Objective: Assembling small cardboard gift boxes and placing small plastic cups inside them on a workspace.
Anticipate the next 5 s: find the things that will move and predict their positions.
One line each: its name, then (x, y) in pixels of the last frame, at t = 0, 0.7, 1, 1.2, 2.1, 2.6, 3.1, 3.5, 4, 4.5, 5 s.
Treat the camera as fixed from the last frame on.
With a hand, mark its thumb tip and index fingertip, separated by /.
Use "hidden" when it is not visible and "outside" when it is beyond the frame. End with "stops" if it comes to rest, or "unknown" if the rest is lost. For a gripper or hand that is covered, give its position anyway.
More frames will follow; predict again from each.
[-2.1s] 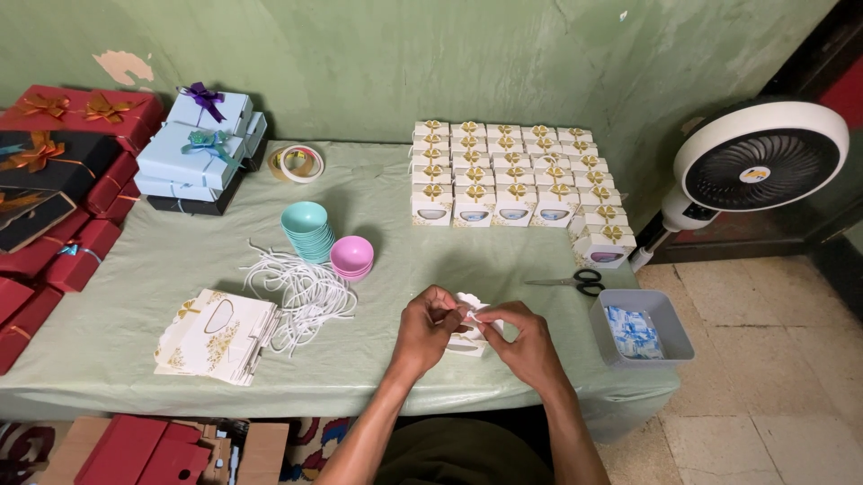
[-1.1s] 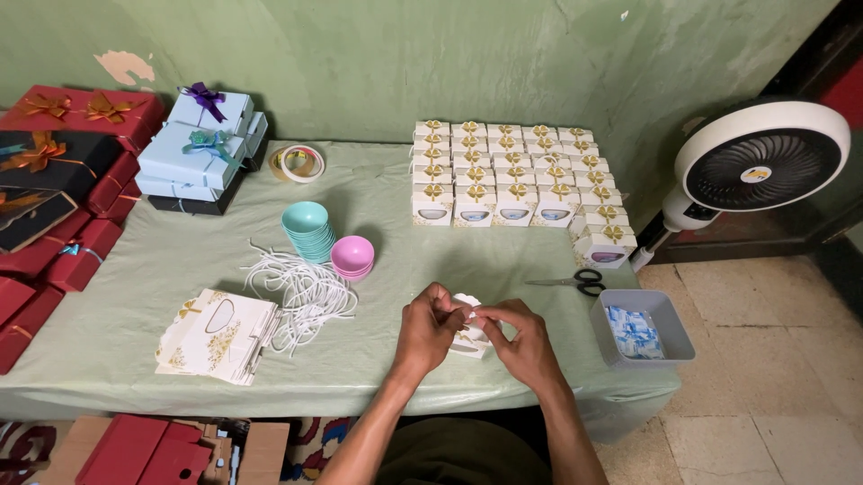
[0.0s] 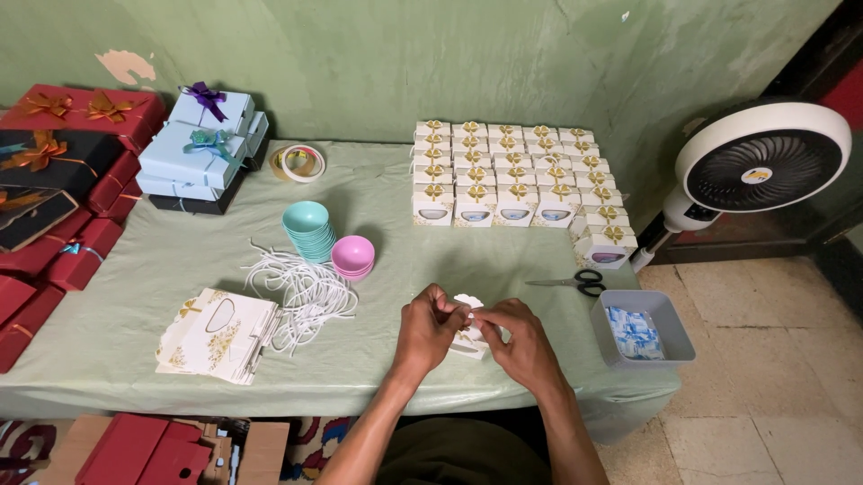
left hand: (465, 314)/(449, 314) (462, 311)/(447, 314) (473, 315)/(460, 302) (479, 323)/(466, 303) (468, 314)/(472, 304) (477, 320)/(474, 306) (472, 316)/(472, 303) (473, 313)/(472, 299) (469, 315)/(470, 306) stops
right hand: (483, 325)/(469, 319) (487, 323)/(465, 316) (481, 322)/(475, 311) (480, 322)/(475, 312) (479, 324)/(470, 313) (476, 324)/(470, 315) (485, 325)/(467, 312) (479, 326)/(474, 307) (508, 322)/(511, 314) (500, 332)/(506, 308) (501, 322)/(508, 306)

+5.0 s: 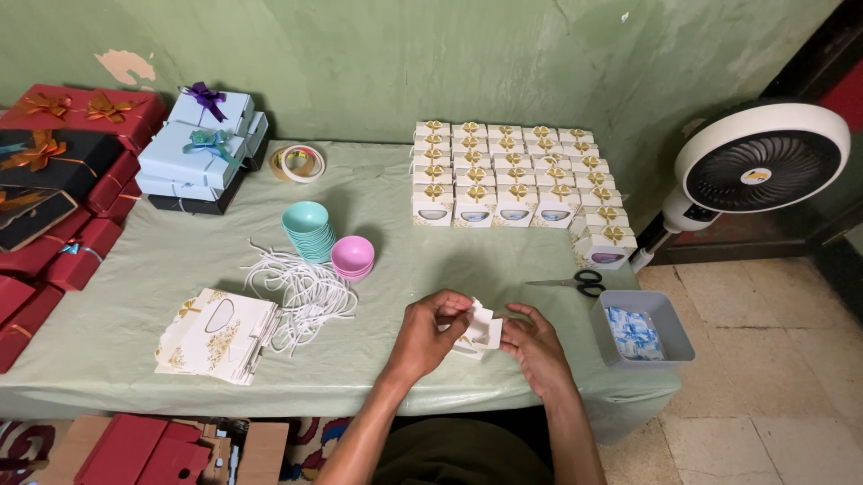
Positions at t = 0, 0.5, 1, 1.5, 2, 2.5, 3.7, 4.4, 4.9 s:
white and gold cardboard gift box: (476, 333) (473, 329) (464, 326) (451, 308) stops
left hand: (471, 319)/(473, 306) (470, 319)/(469, 308) (443, 304)/(437, 295) (417, 300)/(409, 292) (422, 304)/(424, 296) (416, 305)/(419, 304) (351, 270)/(327, 248) stops
right hand: (501, 322)/(507, 306) (506, 311)/(520, 292) (498, 309)/(508, 304) (486, 291)/(495, 289) (489, 296)/(489, 293) (498, 290)/(497, 293) (342, 274)/(342, 276) (343, 269)/(348, 278) (344, 268)/(349, 279)

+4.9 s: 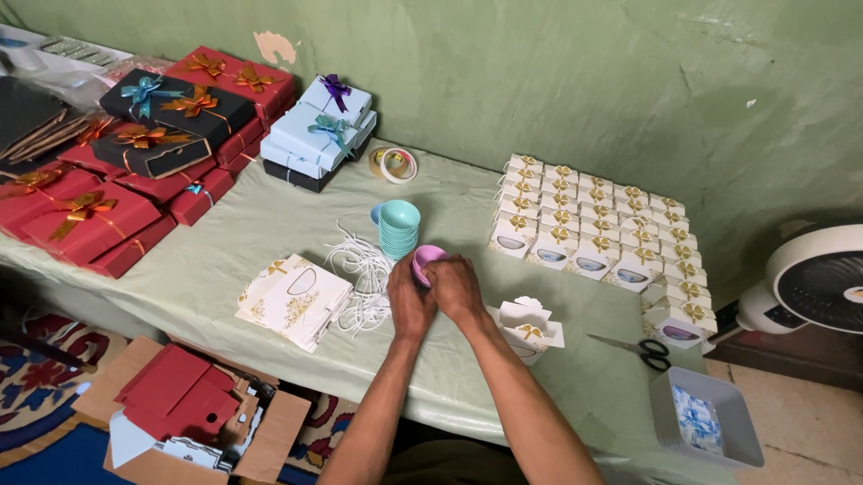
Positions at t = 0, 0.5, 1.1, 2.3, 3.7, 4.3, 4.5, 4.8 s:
white and gold cardboard gift box: (527, 331) (527, 331) (527, 331) (531, 325) (528, 320) (535, 318) (537, 317) (543, 318)
small pink plastic cup: (429, 260) (429, 261) (491, 277) (532, 286) (521, 324) (527, 326) stops
left hand: (431, 274)/(417, 250) (447, 282)/(411, 249) (502, 306)/(469, 260) (517, 311)/(517, 299) stops
right hand: (424, 272)/(426, 284) (440, 258)/(433, 258) (518, 271)/(511, 258) (545, 296)/(547, 272) (528, 314)/(524, 302) (665, 355)/(668, 345) (712, 393)/(711, 383) (715, 401)/(720, 389)

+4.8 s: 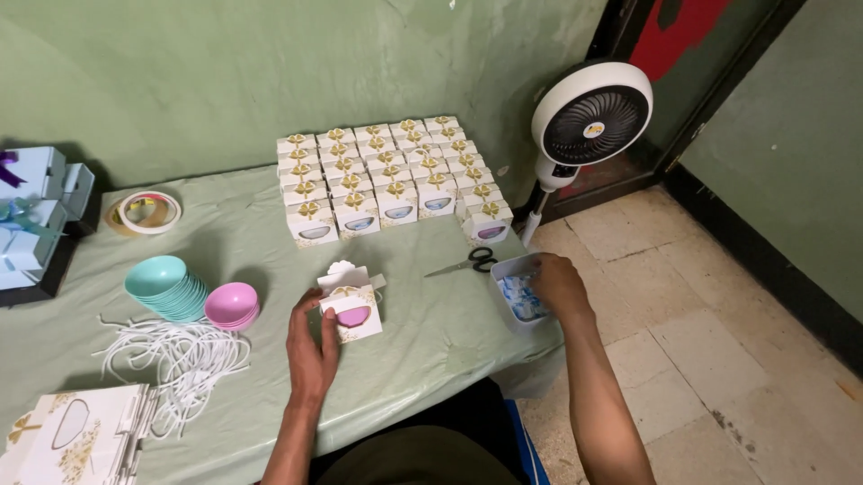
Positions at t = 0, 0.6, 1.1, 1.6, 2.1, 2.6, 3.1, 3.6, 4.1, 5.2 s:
white and gold cardboard gift box: (351, 306) (355, 307) (357, 306) (355, 306) (354, 309) (351, 310) (351, 309) (349, 311) (350, 313) (356, 325)
small blue and white sachet: hidden hidden hidden (534, 279) (476, 254) (352, 268) (352, 289) (352, 312) (353, 321) (364, 340)
left hand: (329, 310)/(322, 300) (333, 311)/(326, 302) (334, 311)/(326, 302) (333, 311)/(325, 302) (333, 311)/(327, 299) (332, 309)/(327, 295) (331, 307)/(323, 296) (331, 308)/(324, 297) (333, 309)/(325, 297) (343, 339)/(340, 332)
right hand: (535, 278)/(536, 265) (533, 285)/(537, 269) (530, 288)/(533, 270) (534, 276)/(528, 268) (486, 253)/(483, 238) (360, 267)/(354, 258) (354, 276)/(341, 277) (345, 277)/(364, 295) (341, 281)/(365, 297) (371, 304)/(383, 285)

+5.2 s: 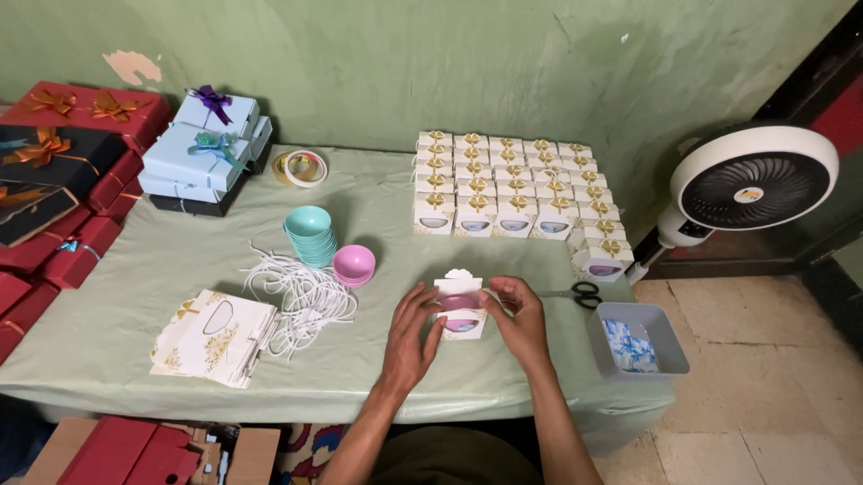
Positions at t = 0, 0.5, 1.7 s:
left hand: (445, 317)/(444, 310) (445, 329)/(421, 304) (451, 339)/(435, 301)
right hand: (476, 294)/(489, 281) (479, 307)/(501, 290) (479, 315)/(481, 309)

